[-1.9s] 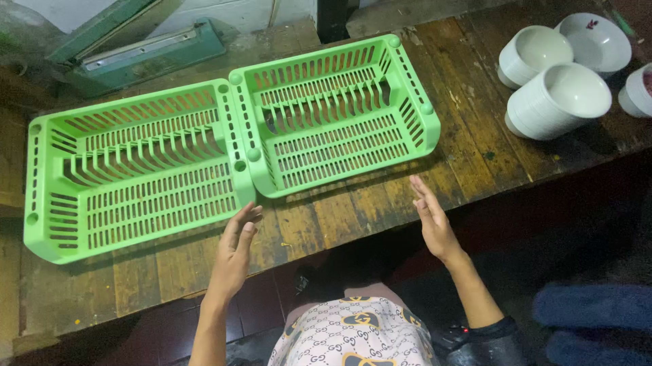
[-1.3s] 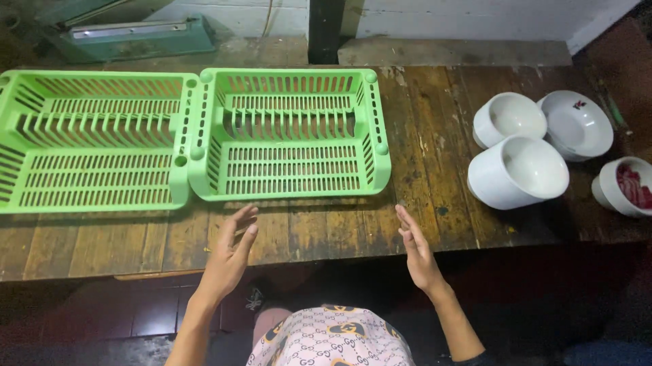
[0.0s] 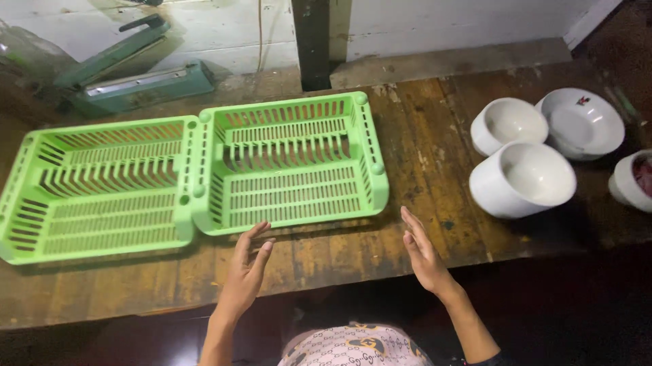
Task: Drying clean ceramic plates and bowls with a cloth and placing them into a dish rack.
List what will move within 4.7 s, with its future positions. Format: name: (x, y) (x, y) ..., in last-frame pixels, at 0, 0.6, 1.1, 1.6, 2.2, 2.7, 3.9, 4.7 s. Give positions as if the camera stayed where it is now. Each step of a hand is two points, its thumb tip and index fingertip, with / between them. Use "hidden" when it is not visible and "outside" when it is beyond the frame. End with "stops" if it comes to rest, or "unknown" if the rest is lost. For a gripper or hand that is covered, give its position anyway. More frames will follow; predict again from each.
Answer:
stack of small white bowls: (637, 181) (637, 181) (637, 181) (637, 181) (637, 181) (637, 181) (646, 187) (564, 187)
red checkered cloth: (644, 175) (644, 175) (644, 175) (644, 175) (644, 175) (644, 175) (644, 189) (563, 189)
left hand: (268, 246)/(265, 224) (385, 254)/(372, 228) (367, 238)/(360, 214) (387, 227)/(379, 204) (556, 225)/(540, 201) (618, 204)/(603, 182) (619, 197)/(613, 196) (552, 213)/(536, 202)
right hand: (406, 234)/(403, 209) (499, 228)/(479, 203) (495, 222)/(478, 196) (531, 216)/(514, 191) outside/(644, 182) outside outside/(648, 205) (589, 204)/(580, 196)

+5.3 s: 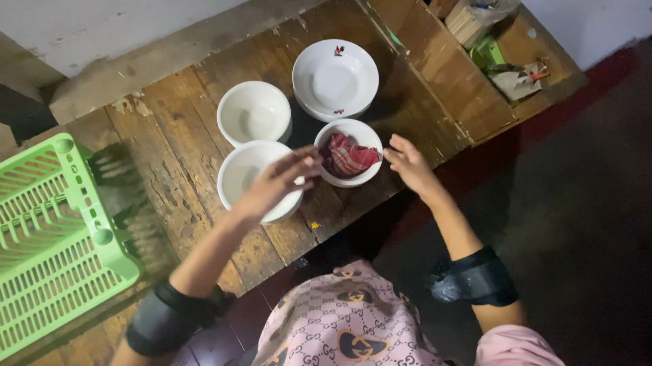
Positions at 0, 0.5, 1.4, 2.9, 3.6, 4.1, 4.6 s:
red checkered cloth: (348, 156) (348, 156) (348, 156) (350, 155) (337, 113) (161, 252) (145, 267)
white plate with rooster print: (336, 77) (336, 77) (346, 94) (286, 53) (208, 168) (183, 229) (197, 246)
left hand: (308, 161)/(316, 148) (317, 54)/(316, 63) (309, 100)/(311, 91) (235, 49)/(252, 56) (120, 189)/(159, 173) (96, 270)/(137, 238) (113, 281)/(148, 251)
right hand: (388, 152)/(396, 137) (403, 86)/(405, 71) (391, 88)/(385, 91) (356, 150)/(347, 138) (331, 115)/(340, 82) (156, 305)/(136, 283) (162, 303)/(126, 284)

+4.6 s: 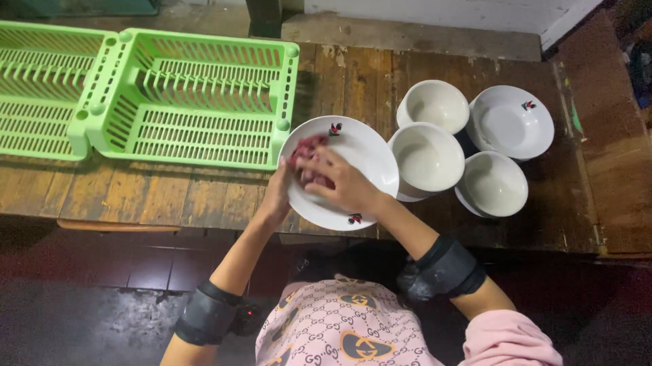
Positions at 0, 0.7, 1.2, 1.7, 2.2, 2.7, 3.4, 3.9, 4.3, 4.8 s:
red checkered cloth: (310, 161) (317, 170) (347, 146) (383, 148) (364, 182) (335, 196) (347, 201) (345, 178) (406, 157) (371, 199)
white plate with rooster print: (339, 173) (358, 175) (372, 185) (368, 184) (351, 173) (361, 179) (366, 182) (381, 193) (376, 186) (365, 184)
left hand: (281, 158)/(303, 156) (297, 153)/(327, 157) (313, 158)/(334, 155) (312, 162)/(330, 165) (298, 152)/(315, 153) (305, 154)/(325, 160) (312, 154)/(330, 158) (326, 162)/(351, 172) (323, 160)/(339, 164) (313, 158)/(328, 158)
right hand: (311, 190)/(301, 161) (329, 200)/(314, 183) (345, 173)/(341, 152) (381, 173)/(372, 155) (372, 208)/(363, 194) (349, 219)/(335, 202) (360, 225)/(346, 210) (350, 208)/(341, 193) (405, 180)/(388, 164) (385, 222)/(364, 213)

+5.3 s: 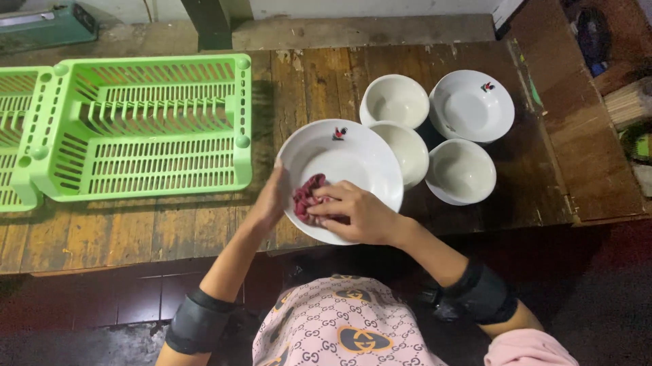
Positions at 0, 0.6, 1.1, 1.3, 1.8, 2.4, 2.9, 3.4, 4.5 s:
red checkered cloth: (311, 198) (329, 159) (364, 155) (332, 161) (366, 176) (334, 212) (318, 160) (312, 205) (328, 114)
white plate with rooster print: (340, 182) (353, 198) (336, 185) (351, 197) (334, 190) (328, 191) (346, 198) (325, 170) (303, 155)
left hand: (278, 160)/(302, 161) (296, 166)/(320, 167) (278, 163)/(298, 162) (293, 169)/(314, 171) (274, 170)/(292, 169) (268, 169)/(287, 164) (286, 167)/(307, 163) (258, 148)/(274, 143) (256, 152)/(281, 179)
right hand: (326, 222)/(314, 207) (328, 187)/(325, 170) (366, 179)/(352, 168) (331, 187)/(323, 174) (360, 200)/(351, 196) (348, 240)/(332, 231) (322, 185)/(308, 170) (336, 248)/(308, 211) (328, 152)/(330, 124)

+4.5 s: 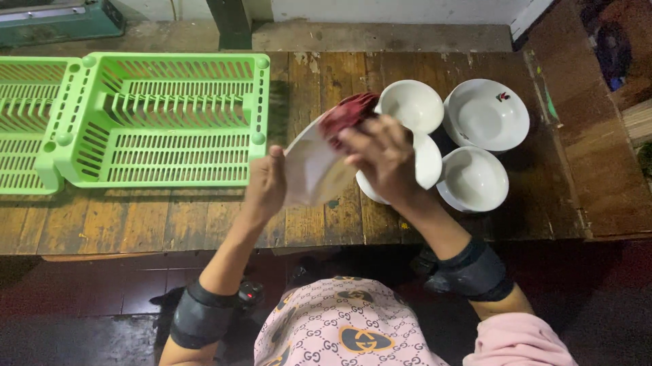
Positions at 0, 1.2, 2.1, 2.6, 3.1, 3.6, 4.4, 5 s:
red checkered cloth: (347, 118) (324, 141) (337, 125) (356, 123) (362, 133) (350, 164) (392, 127) (313, 152)
white plate with rooster print: (320, 158) (325, 169) (333, 166) (332, 161) (324, 155) (321, 153) (335, 164) (328, 179)
left hand: (276, 151)/(297, 180) (286, 164)/(319, 159) (276, 143)/(303, 151) (275, 144)/(307, 155) (266, 140)/(296, 145) (261, 142)/(291, 146) (273, 145)/(303, 152) (263, 152)/(321, 154)
right hand: (345, 155)/(349, 128) (323, 163)/(322, 153) (335, 151)/(333, 139) (352, 146)/(353, 136) (359, 154)/(357, 148) (351, 183)/(353, 177) (388, 143)/(397, 131) (314, 178)/(315, 175)

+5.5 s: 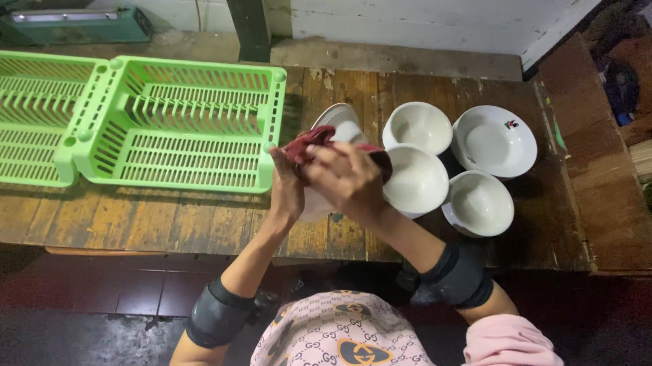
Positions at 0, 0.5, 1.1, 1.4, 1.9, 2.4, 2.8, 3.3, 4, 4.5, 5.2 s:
red checkered cloth: (312, 145) (305, 143) (371, 145) (391, 121) (341, 135) (348, 133) (372, 124) (418, 215) (410, 164) (416, 160) (416, 160)
white plate with rooster print: (329, 163) (316, 148) (312, 110) (324, 136) (326, 176) (328, 179) (343, 173) (345, 185) (336, 171) (361, 196) (311, 208)
left hand: (268, 154)/(322, 138) (254, 145)/(303, 145) (240, 135)/(263, 121) (261, 141)/(288, 130) (285, 159)/(301, 193) (295, 170)/(302, 198) (315, 195)/(330, 194) (329, 241)/(332, 216) (288, 175)/(284, 160) (307, 187)/(311, 183) (247, 185)/(260, 192)
right hand: (308, 172)/(308, 167) (304, 173)/(297, 162) (360, 162)/(367, 151) (387, 131)/(389, 120) (334, 159)/(339, 148) (343, 160)/(347, 150) (368, 144)/(368, 137) (407, 174)/(397, 164) (415, 157)/(416, 144) (416, 181)/(401, 178) (368, 186)/(357, 190)

